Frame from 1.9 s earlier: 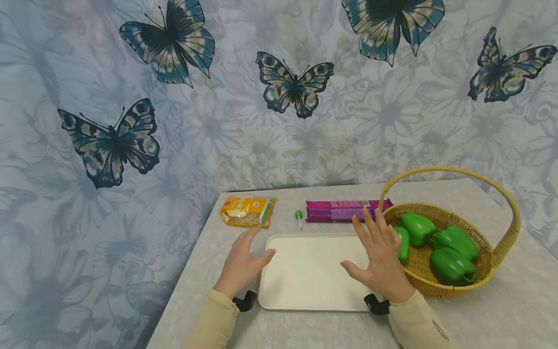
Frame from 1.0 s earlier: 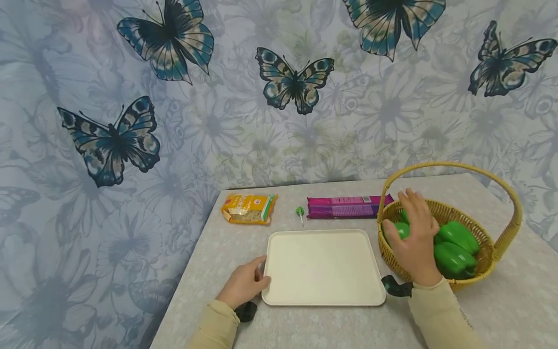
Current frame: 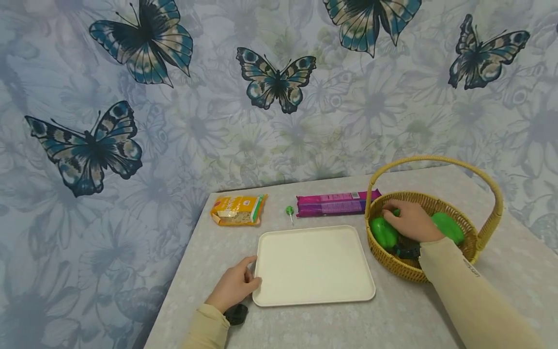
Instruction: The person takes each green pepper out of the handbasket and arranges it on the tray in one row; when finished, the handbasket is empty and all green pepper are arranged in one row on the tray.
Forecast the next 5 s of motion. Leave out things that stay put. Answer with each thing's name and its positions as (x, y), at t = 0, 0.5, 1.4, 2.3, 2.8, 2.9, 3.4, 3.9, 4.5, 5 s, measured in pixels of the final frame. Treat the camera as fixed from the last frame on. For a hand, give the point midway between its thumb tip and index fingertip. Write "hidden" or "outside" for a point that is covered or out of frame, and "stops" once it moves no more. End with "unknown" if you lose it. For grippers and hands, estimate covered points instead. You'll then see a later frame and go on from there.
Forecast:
green bell pepper: (384, 232) (381, 232) (382, 225) (383, 226) (384, 226) (383, 227) (383, 218) (382, 217) (314, 239) (270, 234)
right hand: (375, 211) (366, 219) (369, 211) (369, 216) (370, 219) (369, 218) (371, 208) (370, 208) (300, 235) (258, 231)

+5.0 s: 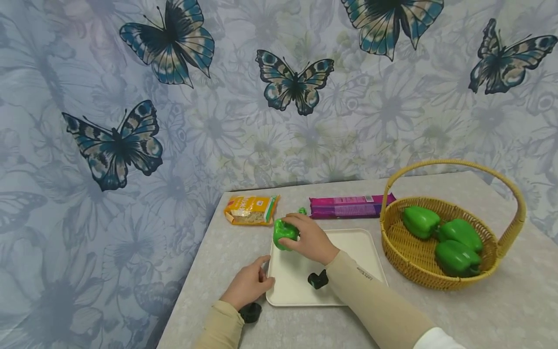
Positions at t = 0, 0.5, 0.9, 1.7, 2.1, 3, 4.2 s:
right hand: (273, 231) (269, 231) (269, 231) (338, 207) (407, 188) (405, 214) (393, 218)

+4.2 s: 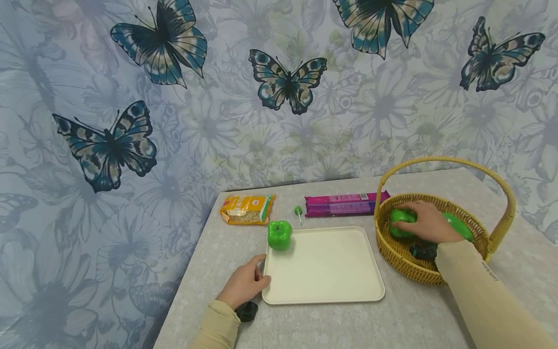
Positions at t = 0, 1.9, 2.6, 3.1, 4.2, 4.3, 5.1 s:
green bell pepper: (403, 223) (402, 219) (402, 218) (402, 217) (400, 215) (401, 215) (412, 213)
right hand: (387, 215) (394, 204) (391, 207) (390, 211) (390, 208) (390, 207) (399, 206)

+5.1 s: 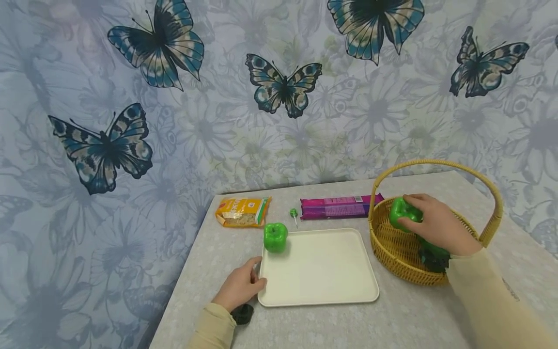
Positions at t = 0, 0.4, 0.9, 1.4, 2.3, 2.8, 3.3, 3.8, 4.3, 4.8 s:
green bell pepper: (405, 214) (353, 223) (304, 235) stops
right hand: (392, 208) (342, 220) (292, 230) (288, 230) (287, 229) (295, 225) (394, 196) (405, 206) (397, 220) (399, 221)

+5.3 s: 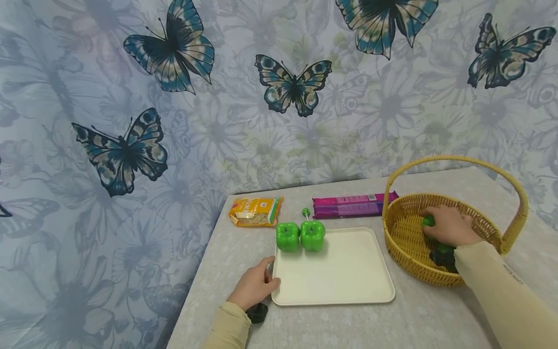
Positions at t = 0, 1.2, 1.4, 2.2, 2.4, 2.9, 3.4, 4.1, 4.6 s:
green bell pepper: (438, 225) (421, 222) (421, 222) (419, 223) (419, 223) (419, 222) (420, 218) (409, 220) (354, 232)
right hand: (414, 220) (408, 207) (408, 207) (405, 211) (402, 213) (403, 211) (405, 208) (392, 211) (340, 225)

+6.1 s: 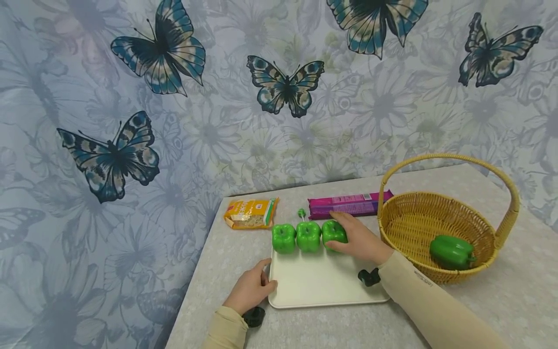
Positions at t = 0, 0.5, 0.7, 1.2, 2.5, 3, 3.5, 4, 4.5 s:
green bell pepper: (452, 252) (452, 252) (452, 252) hidden (434, 244) (424, 242) (419, 240) (420, 234) (418, 230)
right hand: (321, 227) (370, 218) (389, 209) (402, 226) (412, 212) (407, 218) (403, 218) (403, 215) (397, 216)

